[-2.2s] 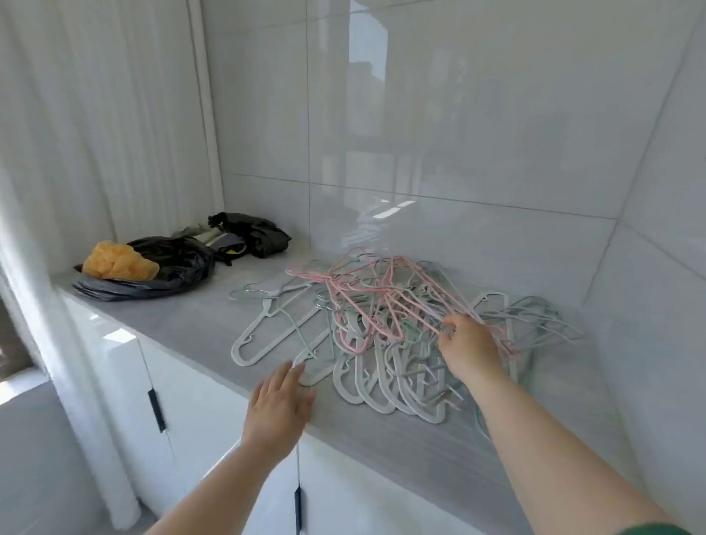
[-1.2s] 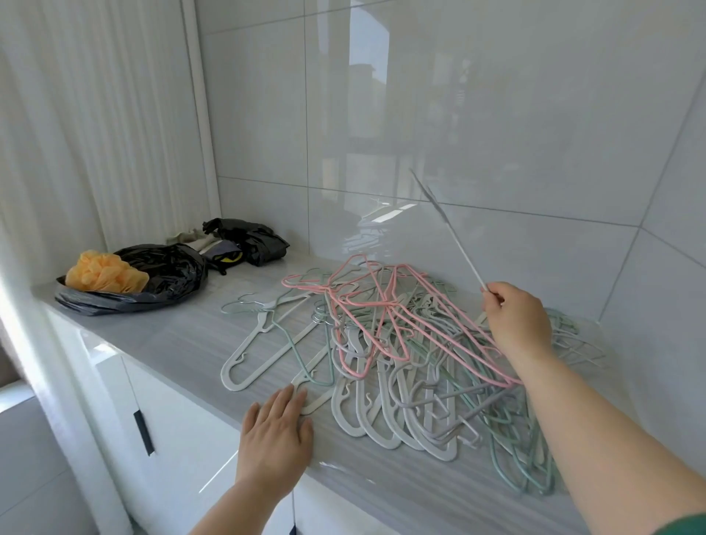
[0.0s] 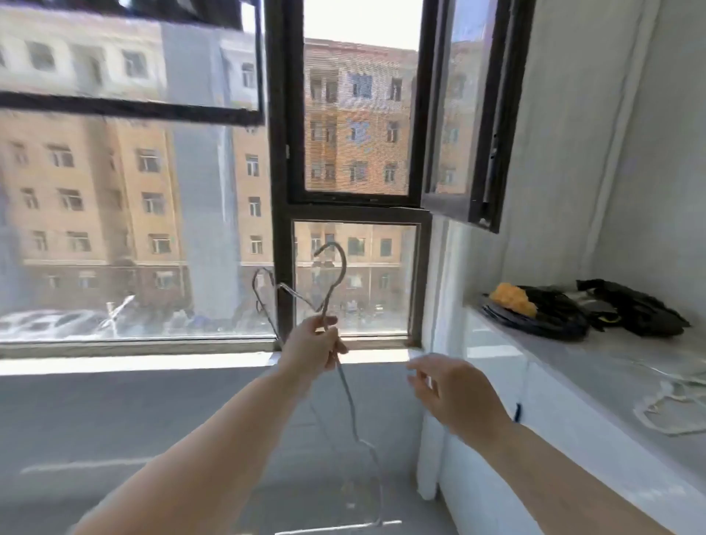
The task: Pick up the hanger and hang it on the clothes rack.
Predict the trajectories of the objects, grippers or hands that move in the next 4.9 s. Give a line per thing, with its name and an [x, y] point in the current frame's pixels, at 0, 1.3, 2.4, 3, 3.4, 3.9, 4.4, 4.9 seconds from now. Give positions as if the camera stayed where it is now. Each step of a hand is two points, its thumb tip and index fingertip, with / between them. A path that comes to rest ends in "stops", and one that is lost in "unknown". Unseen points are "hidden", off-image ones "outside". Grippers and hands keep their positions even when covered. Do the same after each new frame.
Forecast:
right hand: [403, 367]/[396, 358] outside unknown

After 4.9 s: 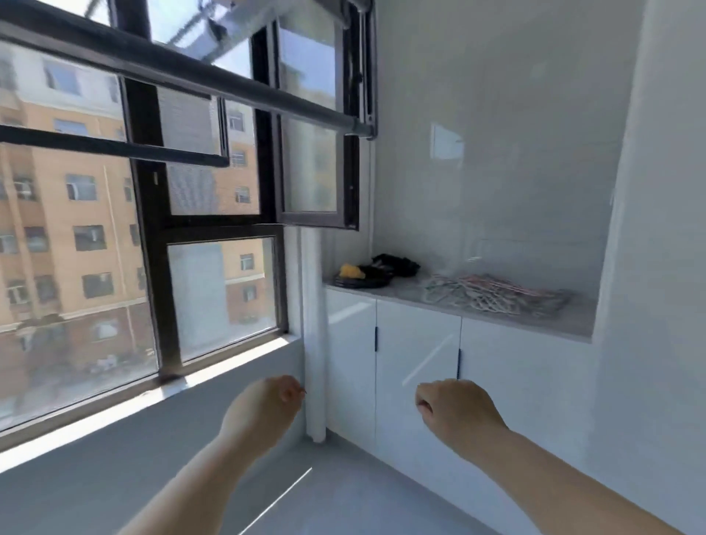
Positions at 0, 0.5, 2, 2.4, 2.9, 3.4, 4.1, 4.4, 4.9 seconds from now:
pink wire hanger: hidden hidden [502, 279] [503, 277] [506, 260] [458, 262] [400, 295] [375, 299] [200, 463]
left hand: [297, 384]/[303, 388] [413, 327]/[419, 334] [468, 303]/[464, 297] [468, 301]/[465, 296] [470, 305]/[465, 299] [465, 257]/[462, 261] [384, 276]/[382, 271] [334, 291]/[341, 288] outside/[17, 488]
right hand: [425, 390]/[423, 405] [500, 342]/[490, 347] [516, 285]/[517, 285] [521, 284]/[520, 290] [532, 267]/[531, 272] [492, 269]/[490, 271] [417, 280]/[411, 280] [365, 286]/[358, 269] [99, 415]/[147, 413]

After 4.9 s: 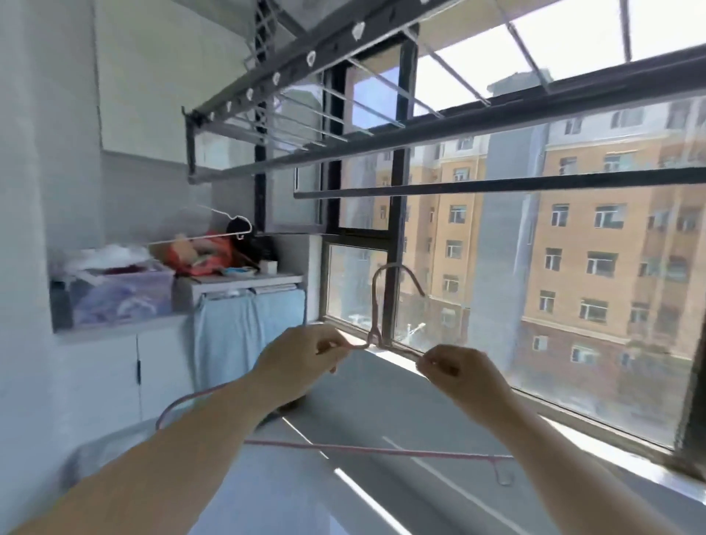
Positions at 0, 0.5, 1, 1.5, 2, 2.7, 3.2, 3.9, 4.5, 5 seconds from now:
pink wire hanger: [359, 397] [220, 287] [161, 237] [166, 216] [180, 218] [177, 222] [171, 220] [200, 219] hidden hidden
left hand: [351, 346]/[354, 354] [193, 268]/[192, 273] [136, 225]/[137, 231] [153, 201]/[156, 207] [171, 207]/[174, 211] [172, 214]/[173, 219] [171, 209]/[171, 204] [305, 274]/[308, 280] outside unknown
right hand: [417, 364]/[423, 380] [273, 272]/[272, 271] [211, 198]/[203, 189] [235, 171]/[231, 160] [234, 171]/[234, 166] [229, 171]/[229, 167] [233, 194]/[229, 183] [361, 277]/[367, 278] unknown

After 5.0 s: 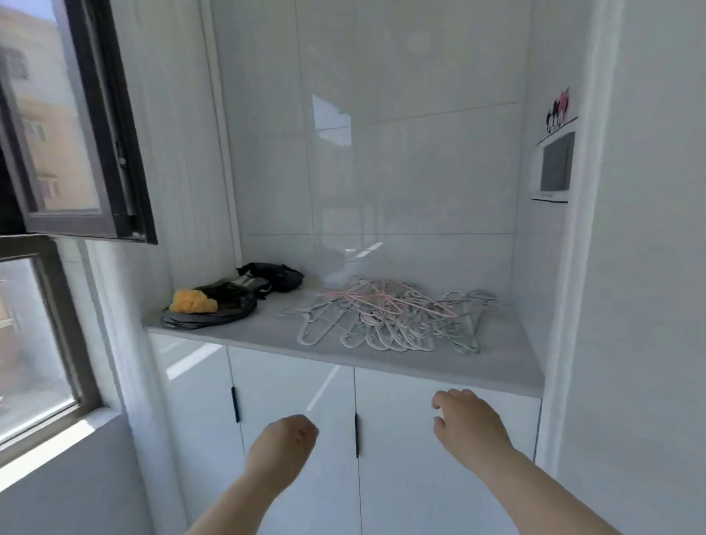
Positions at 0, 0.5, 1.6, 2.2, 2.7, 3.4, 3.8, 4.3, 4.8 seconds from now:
pink wire hanger: [410, 301] [410, 301] [417, 301] [411, 301] [410, 279] [379, 274] [168, 389] hidden hidden
left hand: [308, 428]/[318, 438] [387, 362]/[396, 366] [422, 312]/[413, 321] [423, 310]/[406, 301] [405, 280]/[403, 268] [340, 287]/[358, 272] outside/[24, 450] unknown
right hand: [437, 404]/[431, 396] [449, 350]/[455, 329] [449, 384]/[461, 364] [447, 384]/[460, 365] [450, 385]/[462, 367] [408, 285]/[414, 265] [207, 298]/[207, 291] unknown

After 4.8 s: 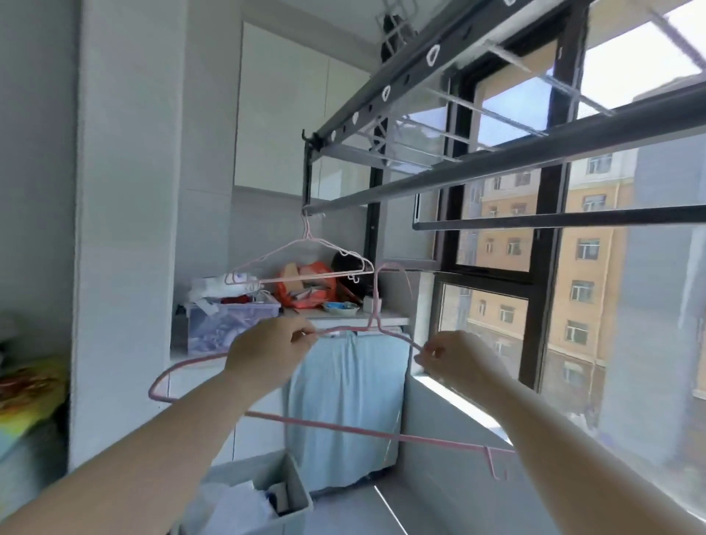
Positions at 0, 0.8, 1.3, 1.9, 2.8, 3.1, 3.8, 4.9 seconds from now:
pink wire hanger: [353, 381] [308, 293] [320, 255] [338, 270] [324, 270] stops
left hand: [313, 326]/[318, 331] [263, 253]/[270, 254] [271, 226]/[273, 236] [287, 238]/[293, 243] [289, 244]/[293, 238] [321, 264]/[326, 268] unknown
right hand: [415, 352]/[418, 362] [321, 241]/[318, 238] [340, 207]/[342, 197] [341, 200]/[343, 197] [332, 217]/[331, 206] [361, 259]/[363, 253] unknown

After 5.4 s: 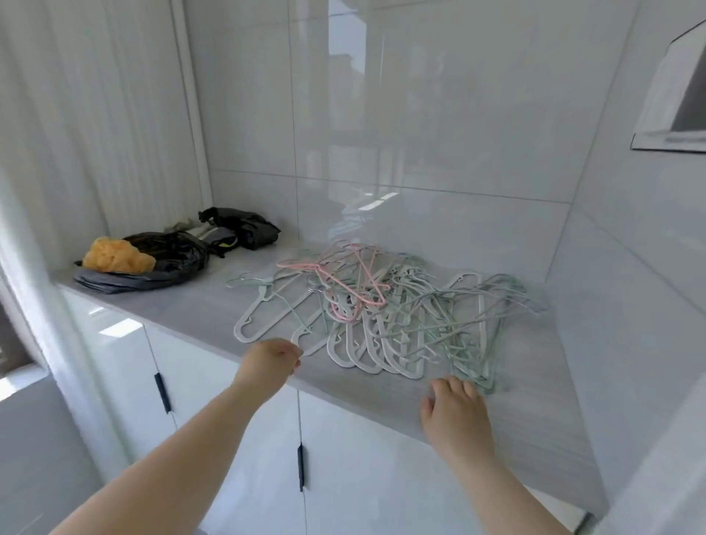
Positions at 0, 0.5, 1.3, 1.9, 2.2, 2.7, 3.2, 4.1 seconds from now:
pink wire hanger: [336, 280] [334, 278] [348, 252] [334, 245] [298, 307] hidden hidden hidden
left hand: [295, 351]/[303, 364] [374, 295]/[344, 296] [317, 263]/[320, 260] [240, 276]/[258, 276] [129, 359]/[155, 368] unknown
right hand: [426, 421]/[432, 413] [425, 396]/[424, 406] [425, 401]/[424, 413] [431, 404]/[433, 401] [396, 343]/[411, 306] outside unknown

